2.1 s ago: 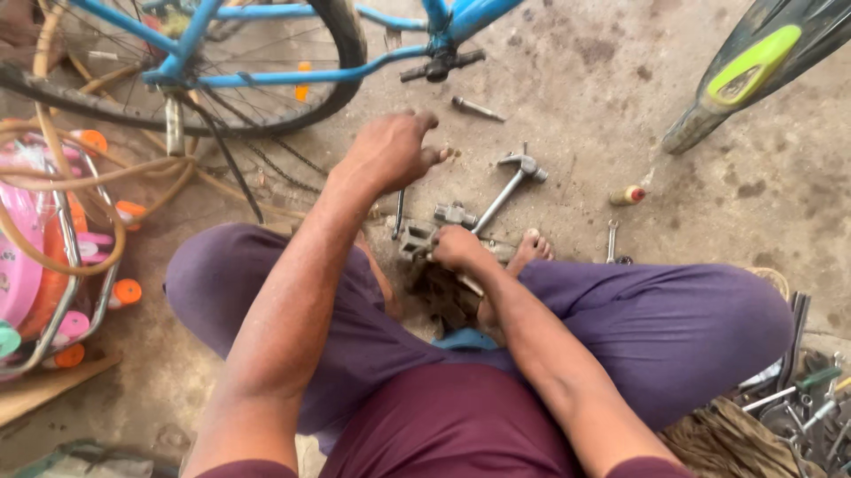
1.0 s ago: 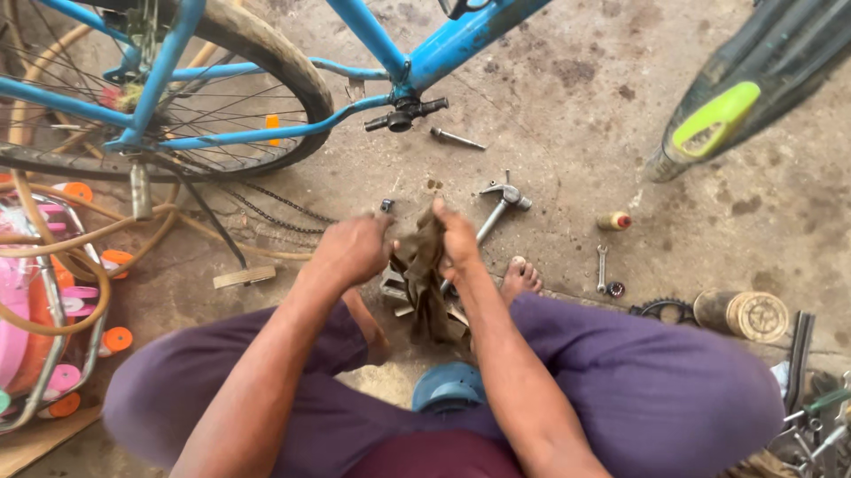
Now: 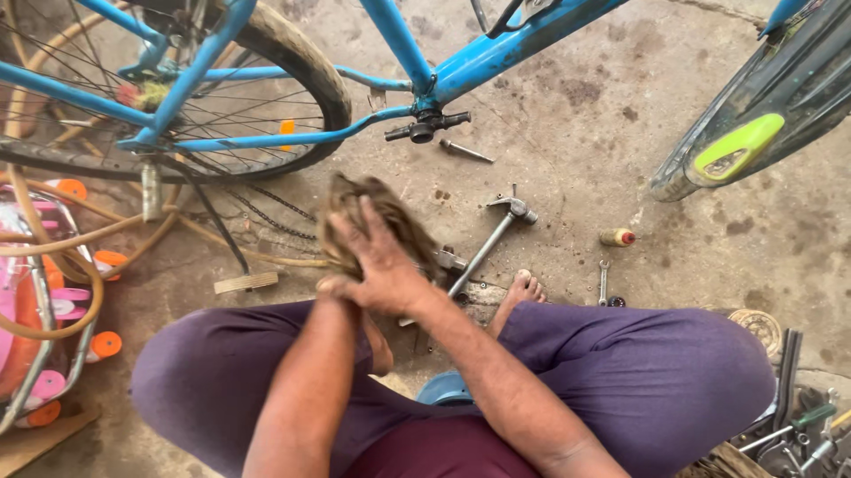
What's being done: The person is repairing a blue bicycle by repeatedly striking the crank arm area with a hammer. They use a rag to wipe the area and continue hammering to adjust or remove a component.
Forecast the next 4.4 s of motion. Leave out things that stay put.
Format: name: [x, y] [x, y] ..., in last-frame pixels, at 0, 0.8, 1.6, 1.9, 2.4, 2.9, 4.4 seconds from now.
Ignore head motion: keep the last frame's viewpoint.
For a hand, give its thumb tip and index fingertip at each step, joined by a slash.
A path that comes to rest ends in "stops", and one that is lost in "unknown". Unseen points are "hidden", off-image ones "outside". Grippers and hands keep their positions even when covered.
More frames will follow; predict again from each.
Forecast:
brown rag: [376, 223] [388, 202] [388, 227] stops
steel-handled claw hammer: [488, 244] [488, 244] [488, 244] [484, 246] [490, 243] [483, 211] [515, 228]
left hand: [316, 205]/[350, 167] [399, 170]/[401, 177] [396, 191]/[384, 175] [382, 138]/[356, 110] [402, 135]/[374, 122] [396, 135]/[370, 120] [393, 137]/[364, 128]
right hand: [330, 283]/[339, 204] [388, 214]/[399, 177] [476, 213]/[499, 209] [471, 252]/[484, 256] [501, 201]/[494, 213] [466, 214]/[462, 208] [496, 203]/[500, 211]

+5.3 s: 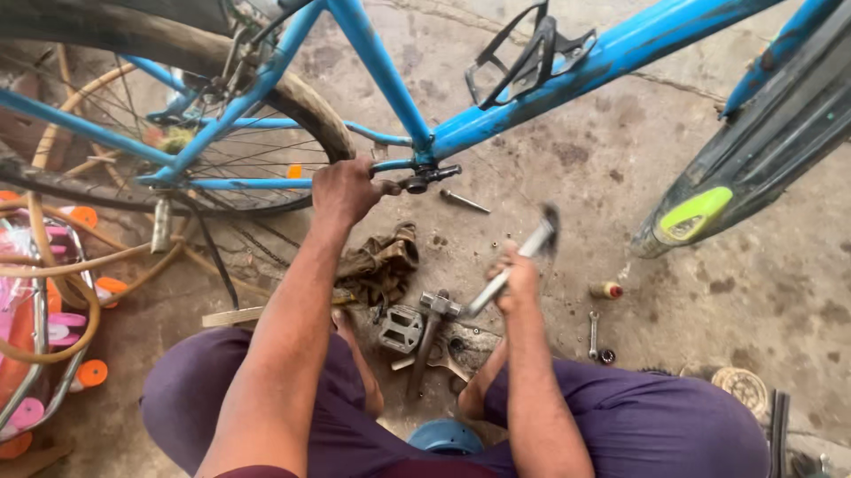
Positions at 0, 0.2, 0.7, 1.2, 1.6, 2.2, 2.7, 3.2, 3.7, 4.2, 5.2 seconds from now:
steel-handled claw hammer: [516, 263] [478, 261] [480, 261] [485, 265] [491, 270] stops
wooden-handled heavy hammer: [428, 337] [428, 337] [428, 337] [428, 337] [428, 337] [432, 334] [431, 333] [464, 249] [459, 280] [487, 267] [536, 245]
left hand: [396, 188]/[370, 177] [400, 188]/[372, 175] [400, 191]/[367, 184] [402, 189]/[368, 177] [393, 188]/[368, 173] [372, 172]/[377, 163] [376, 175]/[379, 164] [381, 182]/[375, 174] [377, 181]/[371, 173] [377, 176]/[374, 164] [379, 172]/[370, 176]
right hand: [509, 243]/[508, 248] [471, 254]/[472, 265] [461, 258]/[466, 261] [472, 262]/[470, 259] [469, 257]/[477, 263] [412, 331]/[444, 340] [410, 346]/[420, 348] [451, 251]/[457, 254] [447, 277]/[456, 271] [491, 241]/[492, 245] [533, 223]/[525, 235]

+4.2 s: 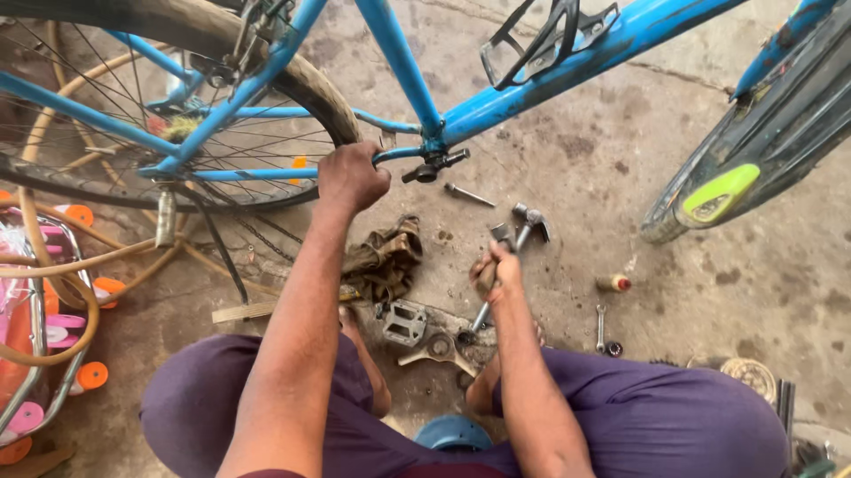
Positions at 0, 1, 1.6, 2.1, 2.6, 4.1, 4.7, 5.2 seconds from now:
wooden-handled heavy hammer: [493, 260] [544, 235] [545, 249] [558, 240] [510, 235] [479, 240] [487, 232] [486, 229]
blue bicycle: [435, 131] [431, 134] [432, 141] [431, 155] [435, 153] stops
left hand: [382, 169]/[378, 157] [384, 165]/[375, 169] [382, 181]/[347, 198] [358, 183]/[348, 199] [358, 187]/[354, 199] [363, 186]/[353, 200] stops
right hand: [495, 235]/[497, 239] [538, 215]/[530, 228] [544, 224]/[539, 227] [560, 218]/[544, 224] [501, 254]/[489, 244] [483, 258]/[482, 249] [471, 265]/[473, 247] [467, 252]/[469, 243]

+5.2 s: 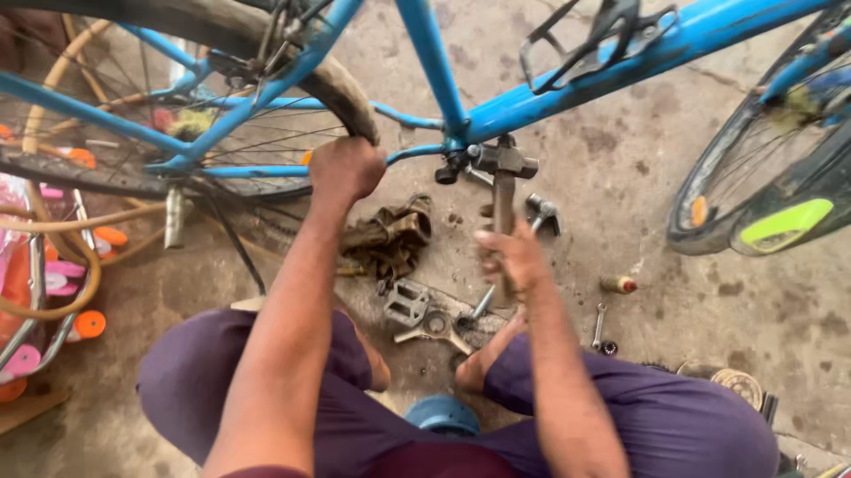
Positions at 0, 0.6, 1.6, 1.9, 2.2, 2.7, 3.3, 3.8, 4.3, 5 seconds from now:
wooden-handled heavy hammer: [504, 210] [510, 209] [705, 224] [498, 212] [655, 203] [525, 203] [516, 206] [514, 214] [762, 293] [737, 285]
right hand: [477, 232]/[479, 223] [490, 222]/[488, 214] [653, 228]/[661, 214] [486, 228]/[486, 220] [599, 234]/[622, 209] [508, 239]/[510, 224] [497, 230]/[492, 219] [509, 216]/[495, 221] [736, 241]/[711, 249] [742, 306]/[731, 266]

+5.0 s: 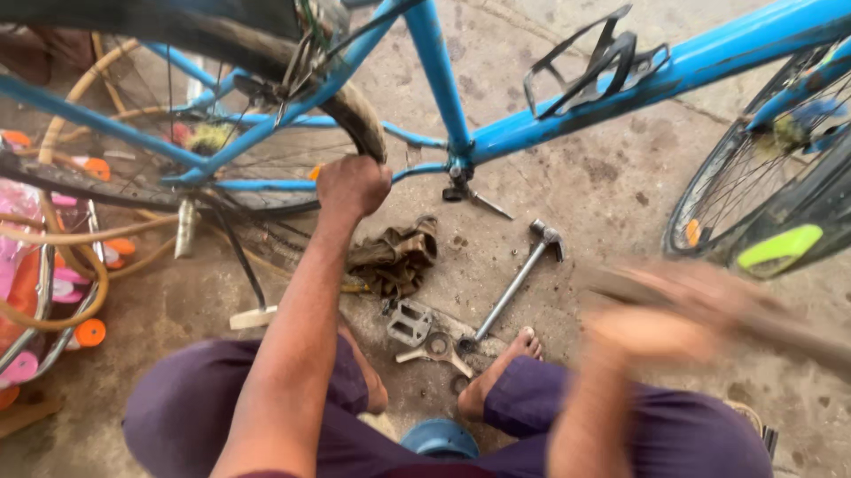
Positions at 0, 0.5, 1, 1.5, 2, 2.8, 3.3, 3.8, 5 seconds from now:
wooden-handled heavy hammer: [738, 316] [753, 279] [530, 216] [567, 231] [774, 301] [754, 310] [734, 280] [547, 206] [484, 206]
blue bicycle: [461, 147] [460, 143] [459, 139] [460, 139] [464, 143] [462, 146] [460, 141] [461, 138] [464, 130]
right hand: [743, 338]/[731, 297] [682, 278]/[713, 243] [500, 259]/[505, 241] [520, 223]/[501, 226] [718, 248]/[751, 246] [759, 301]/[777, 279] [657, 286]/[684, 254] [518, 256]/[523, 244] [457, 246]/[460, 240]

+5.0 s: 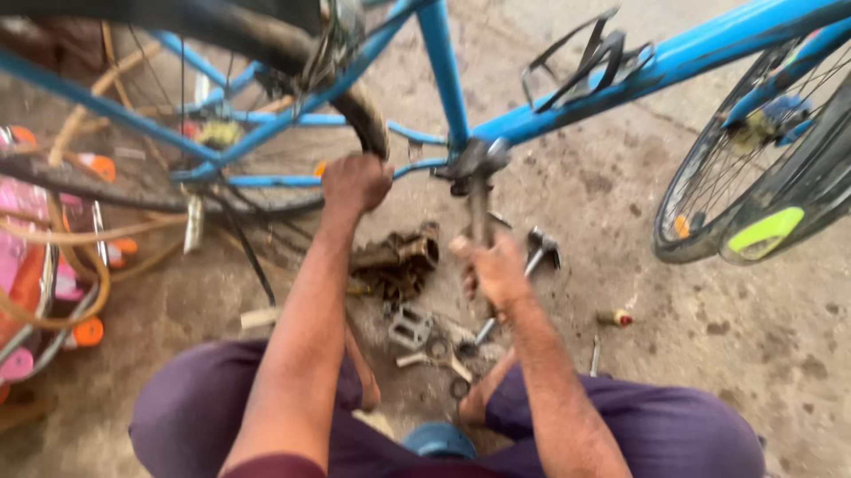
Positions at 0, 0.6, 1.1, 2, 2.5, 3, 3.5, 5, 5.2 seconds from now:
wooden-handled heavy hammer: [480, 212] [462, 201] [471, 211] [707, 202] [577, 166] [445, 226] [454, 284] [466, 234] [464, 269]
blue bicycle: [460, 141] [466, 137] [468, 137] [469, 136] [469, 138] [468, 132] [450, 122] [434, 143] [443, 139]
left hand: [387, 166]/[372, 176] [393, 161]/[381, 169] [395, 163]/[381, 173] [390, 158]/[386, 165] [382, 154]/[392, 157] [385, 149]/[391, 150] [392, 185]/[374, 149] [405, 174]/[368, 170] [410, 175]/[376, 172]
right hand: [453, 251]/[456, 246] [458, 222]/[458, 241] [460, 211]/[455, 244] [626, 247]/[592, 231] [552, 225]/[537, 213] [442, 256]/[443, 280] [438, 274]/[445, 283] [454, 245]/[449, 237] [464, 252]/[454, 266]

